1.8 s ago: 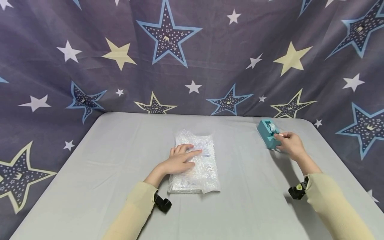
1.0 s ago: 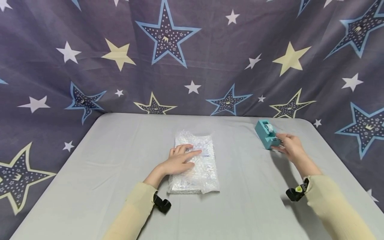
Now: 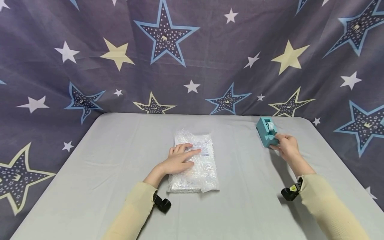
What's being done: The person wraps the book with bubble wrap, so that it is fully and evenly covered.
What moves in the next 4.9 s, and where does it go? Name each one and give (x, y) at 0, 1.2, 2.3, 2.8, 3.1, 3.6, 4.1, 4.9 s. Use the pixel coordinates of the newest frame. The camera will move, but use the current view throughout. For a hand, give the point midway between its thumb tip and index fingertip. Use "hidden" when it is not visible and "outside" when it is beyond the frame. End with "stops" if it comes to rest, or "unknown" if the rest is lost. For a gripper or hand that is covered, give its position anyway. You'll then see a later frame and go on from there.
right hand: (270, 135) (273, 134) (272, 140) (273, 145) (272, 146) (270, 147) (268, 150) (271, 144)

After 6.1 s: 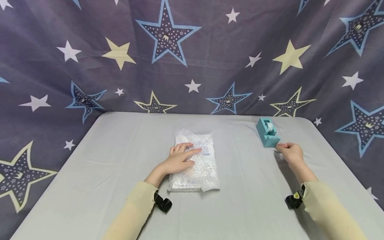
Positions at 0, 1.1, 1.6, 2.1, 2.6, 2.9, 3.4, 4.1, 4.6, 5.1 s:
piece of clear tape: (276, 144) (250, 149) (235, 149) (222, 150) (213, 150) (210, 149) (206, 147) stops
right hand: (273, 148) (246, 149) (232, 150) (219, 151) (209, 150) (205, 147) (200, 143) (201, 145) stops

